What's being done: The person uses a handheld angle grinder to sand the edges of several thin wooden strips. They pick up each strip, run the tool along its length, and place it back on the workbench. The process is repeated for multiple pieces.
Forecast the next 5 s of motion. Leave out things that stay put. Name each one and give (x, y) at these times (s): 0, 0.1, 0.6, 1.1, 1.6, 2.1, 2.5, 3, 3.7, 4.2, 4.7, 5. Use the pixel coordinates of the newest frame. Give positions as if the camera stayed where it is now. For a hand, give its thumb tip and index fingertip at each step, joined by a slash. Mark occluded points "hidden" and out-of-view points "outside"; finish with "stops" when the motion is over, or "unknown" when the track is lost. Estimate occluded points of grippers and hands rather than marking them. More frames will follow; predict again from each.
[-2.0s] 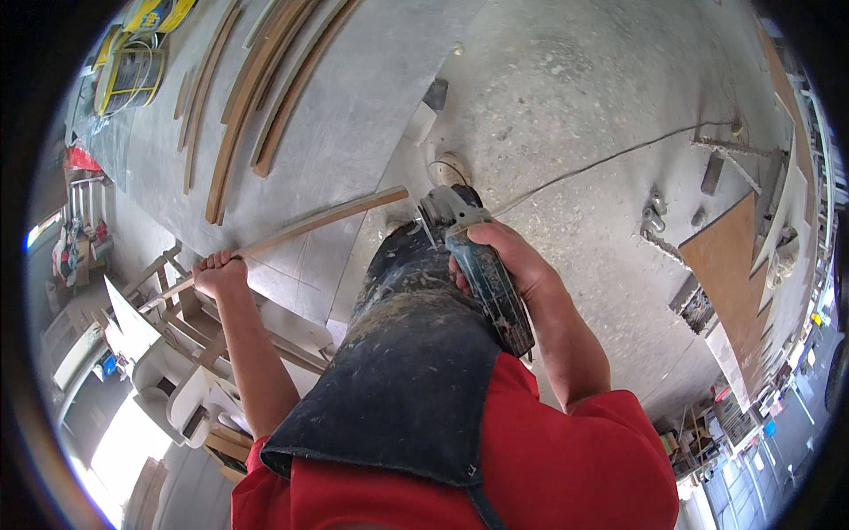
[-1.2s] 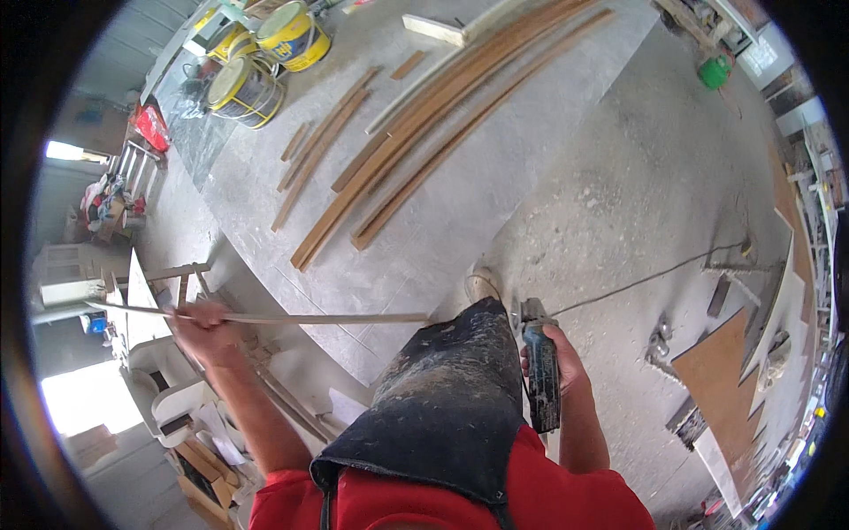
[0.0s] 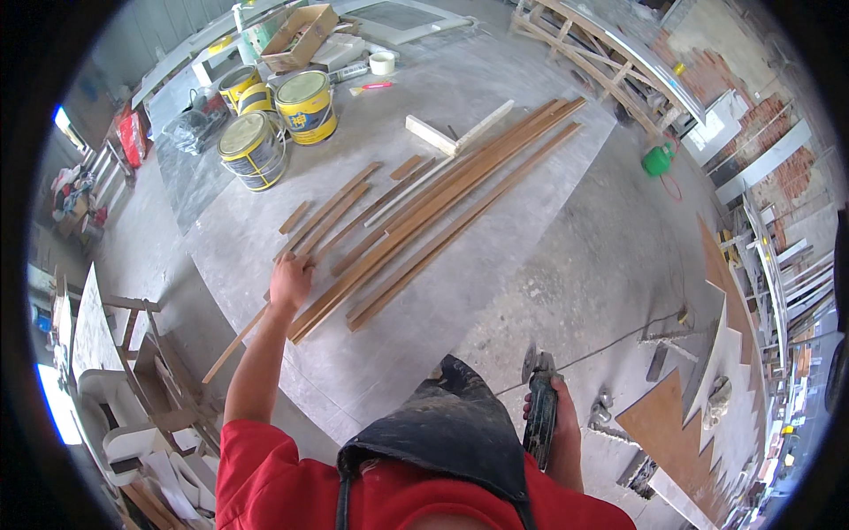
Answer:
angle grinder: (540, 404) (539, 402) (538, 399) (540, 397) (537, 391) (537, 384) (543, 396) (540, 383) (539, 393) (532, 407) (487, 439) (454, 441)
long thin wooden strip: (285, 282) (287, 279) (304, 241) (300, 252) stops
long thin wooden strip: (467, 221) (467, 221) (467, 221) (467, 221) (467, 221) (467, 221) (467, 221) (490, 197) (445, 231) (432, 324) (411, 351) (422, 356)
white L-shaped piece: (454, 147) (454, 147) (454, 147) (454, 147) (454, 147) (438, 135) (384, 108) stops
short thin white strip: (409, 191) (409, 191) (409, 191) (409, 191) (429, 159) (440, 137) (358, 119) (379, 117) (379, 117) (379, 117) hidden hidden
left hand: (310, 269)/(310, 264) (309, 267)/(308, 261) (336, 232)/(333, 218) (396, 200)/(393, 199) (423, 164)/(420, 158) (447, 137)/(442, 140) (385, 111)/(377, 111) (412, 280)/(405, 259) (388, 305)/(380, 294) (375, 399)/(369, 383) (334, 442)/(327, 428) (345, 448)/(340, 434)
right hand: (558, 377)/(534, 387) (556, 373)/(533, 384) (553, 373)/(530, 384) (555, 371)/(533, 381) (550, 363)/(530, 375) (547, 372)/(526, 384) (556, 372)/(534, 383) (560, 361)/(534, 371) (555, 366)/(529, 374) (557, 375)/(528, 386) (478, 427)/(480, 399) (437, 440)/(448, 392)

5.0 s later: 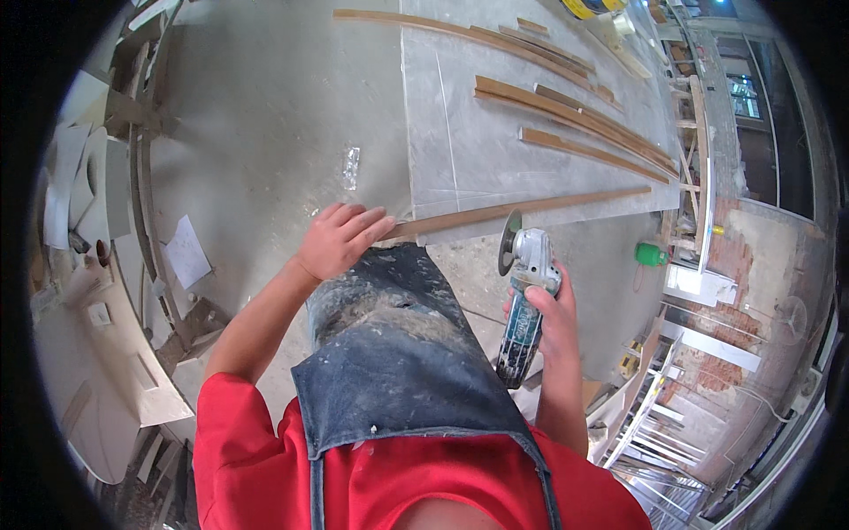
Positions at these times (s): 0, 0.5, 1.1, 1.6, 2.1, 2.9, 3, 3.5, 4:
angle grinder: (525, 302) (495, 276) (470, 264) (584, 254) (477, 255) (566, 247) (581, 244) (541, 263) (465, 218)
long thin wooden strip: (504, 211) (515, 206) (514, 209) (516, 207) (514, 198) (509, 202) (513, 198) (491, 192) (508, 182)
left hand: (371, 239)/(392, 218) (401, 235)/(415, 217) (404, 235)/(415, 219) (399, 233)/(411, 216) (401, 229)/(402, 221) (396, 232)/(402, 229) (394, 232)/(400, 229) (285, 215)/(277, 191) (346, 199)/(328, 196)
right hand: (530, 289)/(541, 255) (477, 299)/(513, 249) (459, 294)/(488, 241) (578, 234)/(601, 228) (467, 283)/(496, 230) (552, 236)/(578, 215) (570, 228)/(594, 216) (531, 255)/(558, 230) (458, 252)/(486, 212)

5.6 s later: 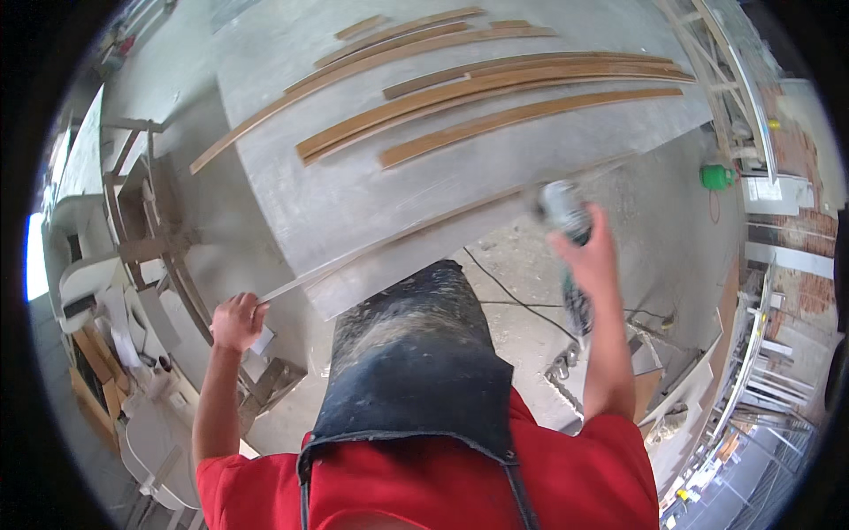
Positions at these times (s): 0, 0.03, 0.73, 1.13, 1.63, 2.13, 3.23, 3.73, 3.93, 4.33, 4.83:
angle grinder: (570, 245) (543, 247) (467, 250) (612, 218) (645, 213) (588, 209) (561, 201) (627, 239) (602, 282) (602, 284) (621, 267)
long thin wooden strip: (424, 225) (426, 225) (414, 228) (428, 221) (445, 212) (441, 215) (437, 200) (423, 204) (428, 192) (451, 195) (508, 194)
left hand: (264, 306)/(253, 307) (266, 305)/(254, 307) (273, 300)/(260, 305) (257, 305)/(246, 308) (250, 306)/(239, 306) (248, 308)/(237, 310) (253, 292)/(232, 301) (234, 287)/(218, 288) (223, 266)/(209, 262) (284, 228)/(284, 190) (502, 203)/(515, 186)
right hand: (568, 223)/(598, 199) (534, 243)/(564, 209) (456, 275)/(488, 226) (597, 201)/(625, 189) (643, 180)/(663, 187) (577, 212)/(603, 189) (549, 210)/(577, 185) (650, 206)/(640, 212) (636, 253)/(611, 250) (630, 258)/(604, 255) (628, 234)/(606, 244)

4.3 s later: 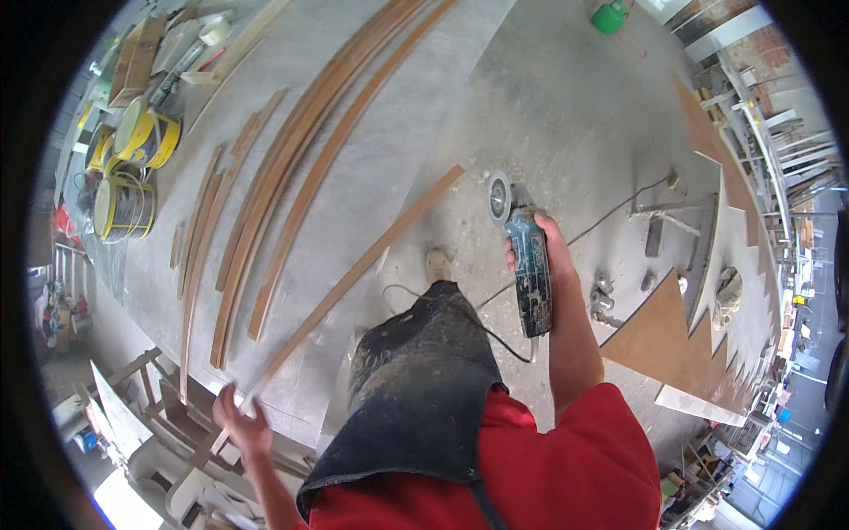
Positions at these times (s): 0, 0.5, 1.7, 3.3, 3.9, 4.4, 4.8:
angle grinder: (527, 258) (529, 231) (524, 219) (503, 309) (466, 340) (455, 352) (456, 352)
long thin wooden strip: (348, 282) (350, 288) (352, 300) (160, 433) (213, 367) (216, 371) (218, 374)
left hand: (256, 401)/(235, 383) (367, 277)/(363, 257) (368, 283)/(363, 261) unknown
right hand: (537, 210)/(509, 227) (513, 192)/(500, 219) (513, 193)/(496, 217) (517, 256)/(485, 277) (455, 303)/(443, 323) (445, 318)/(433, 331) (444, 320)/(435, 332)

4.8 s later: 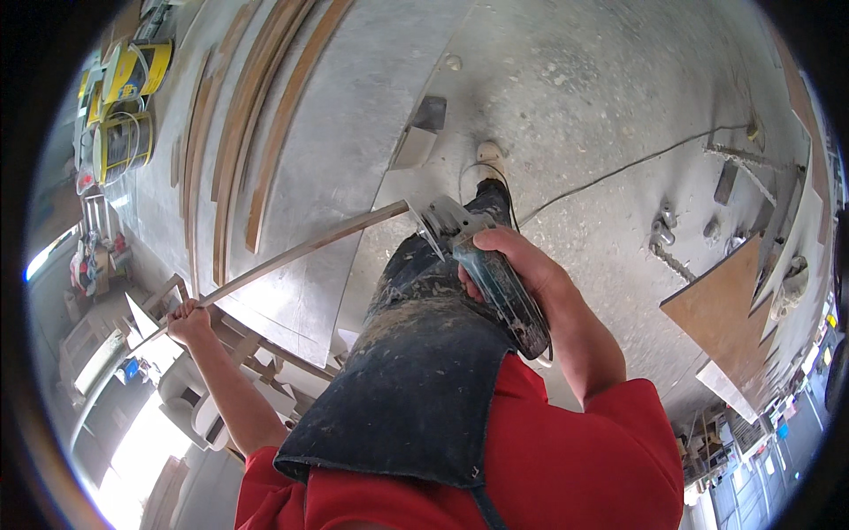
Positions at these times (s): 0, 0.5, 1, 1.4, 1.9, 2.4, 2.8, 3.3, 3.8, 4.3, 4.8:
angle grinder: (488, 276) (525, 265) (538, 244) (564, 263) (570, 250) (581, 193) (521, 244) (427, 347) (328, 355) (345, 314) (424, 239)
long thin wooden strip: (239, 282) (175, 341) (173, 74) (247, 111) (243, 126) stops
long thin wooden strip: (284, 113) (284, 113) (284, 113) (284, 113) (284, 113) (321, 24) (272, 274) (271, 345) (279, 316) (279, 306) (270, 314)
left hand: (172, 310)/(176, 319) (106, 386)/(118, 393) (153, 170)/(156, 170) (242, 124)/(238, 124) (248, 116)/(239, 105) (295, 211)/(293, 200) (320, 338)/(297, 324) (327, 354)/(308, 349) (334, 326)/(320, 315) (335, 328)/(319, 321) (324, 343)/(316, 336)
right hand: (478, 233)/(466, 245) (516, 209)/(500, 234) (550, 193)/(522, 214) (590, 230)/(555, 233) (596, 213)/(558, 216) (604, 139)/(561, 162) (537, 180)/(499, 210) (394, 345)/(406, 293) (348, 379)/(314, 332) (357, 339)/(331, 283) (381, 239)/(401, 163)

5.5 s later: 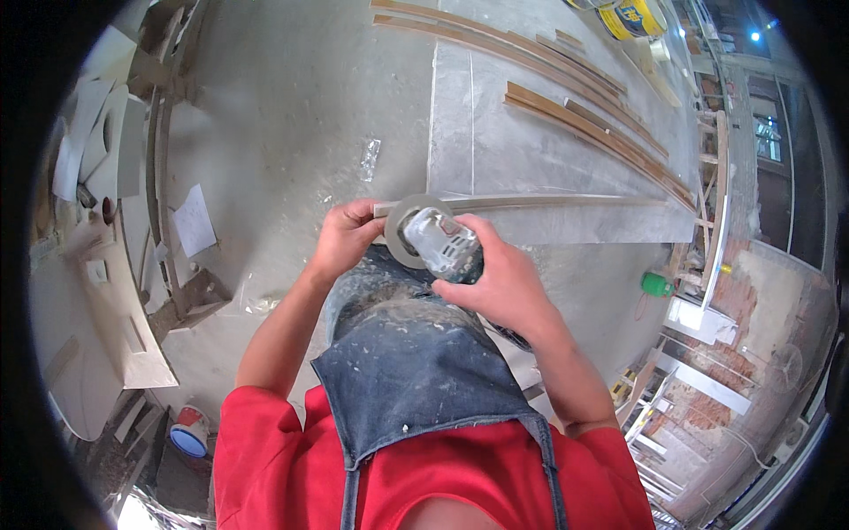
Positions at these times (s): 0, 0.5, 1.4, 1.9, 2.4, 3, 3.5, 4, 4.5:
angle grinder: (444, 248) (543, 243) (502, 225) (558, 235) (626, 259) (575, 263) (532, 230) (621, 268) (562, 302)
long thin wooden strip: (524, 201) (503, 201) (507, 190) (503, 193) (509, 191) (493, 200) (483, 202) (489, 195) (523, 171)
left hand: (389, 219)/(394, 214) (374, 223)/(380, 220) (335, 203)/(333, 188) (305, 198)/(287, 191) (275, 189)/(259, 182) (295, 190)/(271, 185) (288, 188)/(265, 183) (263, 183)/(248, 175) (301, 135)/(283, 126)
right hand: (441, 286)/(463, 220) (528, 252)/(554, 215) (493, 257)/(520, 209) (547, 249)/(573, 222) (632, 234)/(643, 240) (565, 258)/(587, 243) (524, 258)/(550, 225) (639, 247)/(640, 257) (597, 294)/(584, 296)

